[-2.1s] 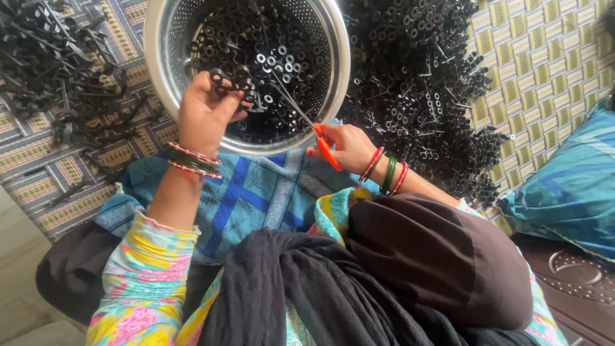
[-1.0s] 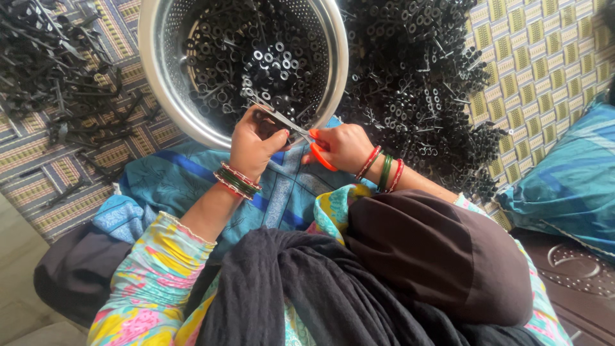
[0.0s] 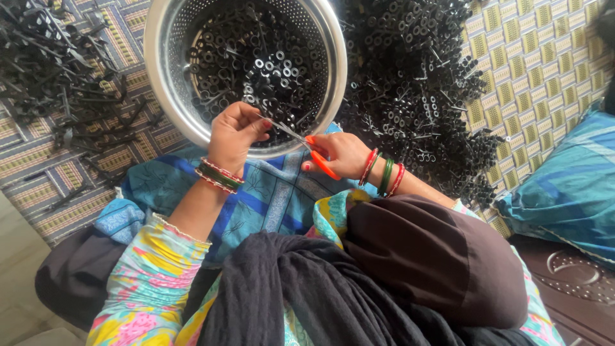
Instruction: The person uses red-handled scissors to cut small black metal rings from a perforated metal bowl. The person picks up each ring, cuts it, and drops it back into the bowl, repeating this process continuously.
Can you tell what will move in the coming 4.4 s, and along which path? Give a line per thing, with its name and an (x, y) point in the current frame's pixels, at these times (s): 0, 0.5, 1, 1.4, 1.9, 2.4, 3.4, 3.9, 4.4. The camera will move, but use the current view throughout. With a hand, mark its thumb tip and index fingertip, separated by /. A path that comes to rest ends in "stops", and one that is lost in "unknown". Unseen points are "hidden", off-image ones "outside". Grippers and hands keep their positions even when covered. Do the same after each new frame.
red-handled scissors: (303, 141) (302, 138) (299, 136) (308, 126) (308, 124) (309, 121) (305, 138) stops
sprig of black rings: (264, 117) (279, 124) (285, 132) hidden hidden hidden hidden hidden hidden
sprig of black rings: hidden hidden hidden hidden hidden hidden (254, 110) (262, 125) (271, 130)
left hand: (270, 115)/(263, 109) (280, 129)/(276, 118) (285, 142)/(281, 123) (101, 60)/(136, 48) (225, 107)/(218, 73) (216, 101)/(217, 97) (265, 119)/(251, 99) (284, 130)/(268, 110) (286, 140)/(278, 123)
right hand: (305, 168)/(308, 146) (303, 165)/(315, 157) (301, 161)/(310, 157) (306, 153)/(316, 160) (307, 150)/(317, 158) (309, 150)/(317, 156) (310, 167)/(322, 152) (303, 166)/(311, 140) (305, 169)/(309, 141)

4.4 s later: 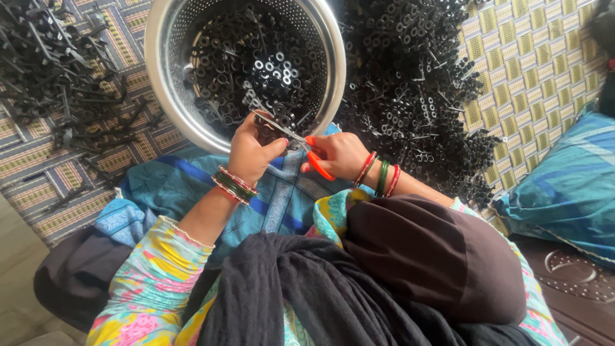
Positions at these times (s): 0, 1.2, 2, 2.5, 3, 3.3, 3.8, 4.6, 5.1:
red-handled scissors: (301, 140) (300, 143) (303, 137) (306, 132) (304, 133) (304, 133) (307, 132) stops
sprig of black rings: (270, 131) (270, 123) (283, 130) hidden hidden hidden hidden hidden hidden
small black stem scrap: hidden hidden hidden hidden hidden (272, 136) (89, 61) hidden hidden
sprig of black rings: hidden hidden hidden hidden hidden hidden hidden (248, 121) (273, 130)
left hand: (285, 141)/(277, 124) (279, 127)/(271, 121) (289, 141)/(284, 124) (176, 78)/(167, 70) (282, 149)/(274, 134) (282, 139)/(276, 128) (165, 95)/(161, 80) (249, 122)/(249, 117) (264, 121)/(259, 117)
right hand: (304, 170)/(309, 142) (304, 171)/(305, 149) (306, 161)/(313, 162) (306, 157)/(321, 166) (305, 161)/(319, 167) (306, 160)/(319, 167) (309, 160)/(318, 166) (309, 158)/(316, 165) (309, 160)/(322, 146)

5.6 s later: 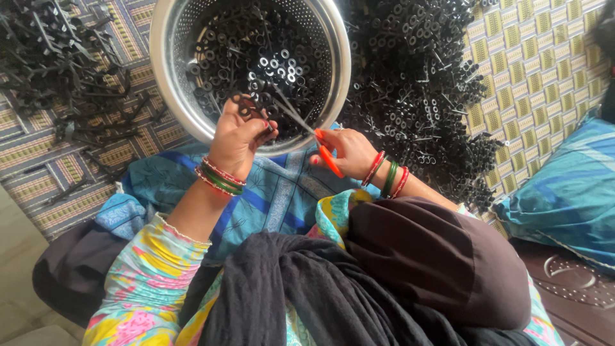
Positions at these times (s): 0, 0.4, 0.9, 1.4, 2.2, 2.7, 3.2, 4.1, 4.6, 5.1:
sprig of black rings: (253, 111) (265, 121) (275, 126) (279, 130) (274, 120) (283, 127) (288, 145) hidden hidden hidden
sprig of black rings: hidden hidden hidden hidden hidden hidden hidden (205, 75) (266, 103) (266, 122)
left hand: (264, 123)/(254, 104) (282, 128)/(273, 114) (289, 137)/(282, 122) (288, 142)/(288, 127) (281, 126)/(274, 121) (286, 135)/(284, 121) (288, 145)/(286, 127) (214, 82)/(216, 80) (268, 111)/(269, 105) (285, 126)/(275, 113)
right hand: (310, 162)/(323, 147) (308, 157)/(313, 138) (306, 165)/(312, 143) (307, 166)/(315, 144) (306, 170)/(310, 146) (307, 165)/(318, 156) (306, 164)/(316, 160) (311, 156)/(323, 162) (312, 155)/(324, 148) (306, 163)/(315, 139)

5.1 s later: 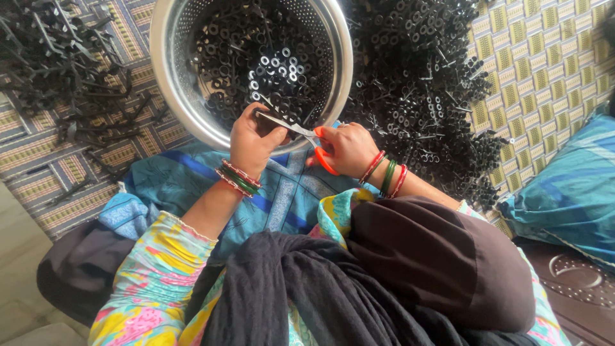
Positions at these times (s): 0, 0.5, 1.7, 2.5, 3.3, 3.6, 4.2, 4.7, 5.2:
red-handled scissors: (307, 134) (307, 136) (308, 138) (309, 135) (317, 121) (318, 122) (320, 122) (316, 123) (307, 134)
sprig of black rings: (268, 121) (277, 128) (274, 122) (286, 128) hidden hidden hidden hidden hidden
sprig of black rings: hidden hidden hidden hidden hidden (219, 87) (247, 92) (255, 99) (269, 116)
left hand: (287, 125)/(277, 111) (291, 136)/(285, 120) (282, 124)/(275, 119) (296, 127)/(292, 113) (234, 93)/(226, 86) (247, 123)/(229, 95) (235, 117)/(225, 81) (263, 106)/(263, 95) (286, 123)/(278, 108)
right hand: (308, 161)/(317, 138) (311, 164)/(317, 142) (310, 167)/(314, 143) (307, 163)/(325, 159) (315, 143)/(321, 157) (318, 144)/(324, 157) (317, 144)/(321, 157) (312, 156)/(329, 141) (308, 161)/(317, 138)

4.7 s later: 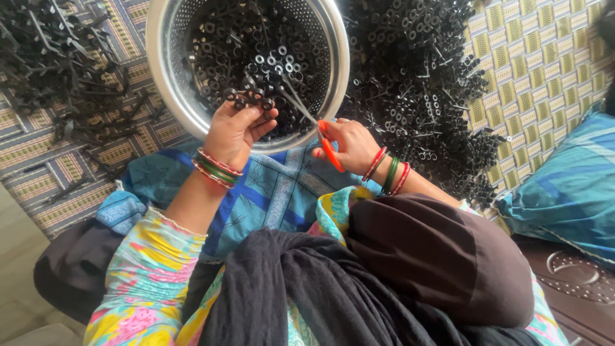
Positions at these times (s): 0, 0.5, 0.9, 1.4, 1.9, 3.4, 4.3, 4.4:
red-handled scissors: (313, 121) (304, 132) (305, 132) (306, 133) (310, 128) (319, 117) stops
sprig of black rings: (252, 97) (267, 114) (276, 122) (278, 127) (263, 95) (228, 88) hidden hidden
left hand: (260, 104)/(261, 93) (284, 122)/(275, 106) (289, 130)/(284, 113) (292, 137)/(292, 125) (264, 105)/(265, 95) (226, 87)/(220, 83) (241, 94)/(239, 91) (241, 95)/(239, 91)
right hand: (310, 155)/(327, 140) (306, 160)/(315, 137) (307, 160)/(320, 145) (307, 160)/(317, 145) (308, 158)/(323, 148) (313, 141)/(325, 154) (314, 142)/(321, 151) (312, 142)/(317, 150)

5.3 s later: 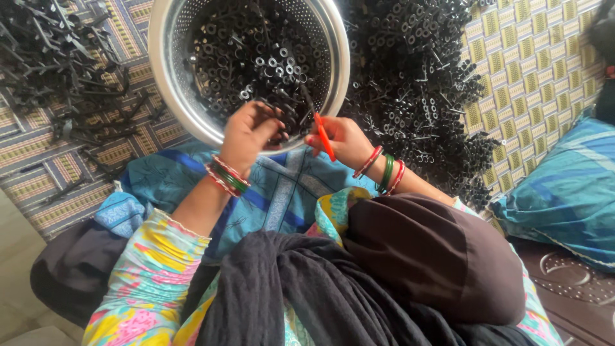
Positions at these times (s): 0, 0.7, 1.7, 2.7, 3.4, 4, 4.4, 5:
red-handled scissors: (315, 113) (302, 137) (302, 135) (302, 137) (304, 133) (321, 116) (330, 115) (342, 105)
sprig of black rings: (272, 117) (261, 114) (274, 131) (271, 117) (284, 139) hidden hidden hidden
left hand: (280, 119)/(279, 110) (280, 126)/(271, 112) (281, 138)/(288, 130) (277, 122)/(271, 116) (286, 134)/(282, 127) (217, 39)/(217, 40) (301, 46)/outside (326, 127)/(320, 82)
right hand: (306, 140)/(311, 139) (309, 154)/(306, 138) (304, 164)/(313, 143) (304, 165)/(317, 154) (304, 160)/(314, 152) (314, 136)/(320, 150) (320, 132)/(326, 148) (328, 119)/(328, 131)

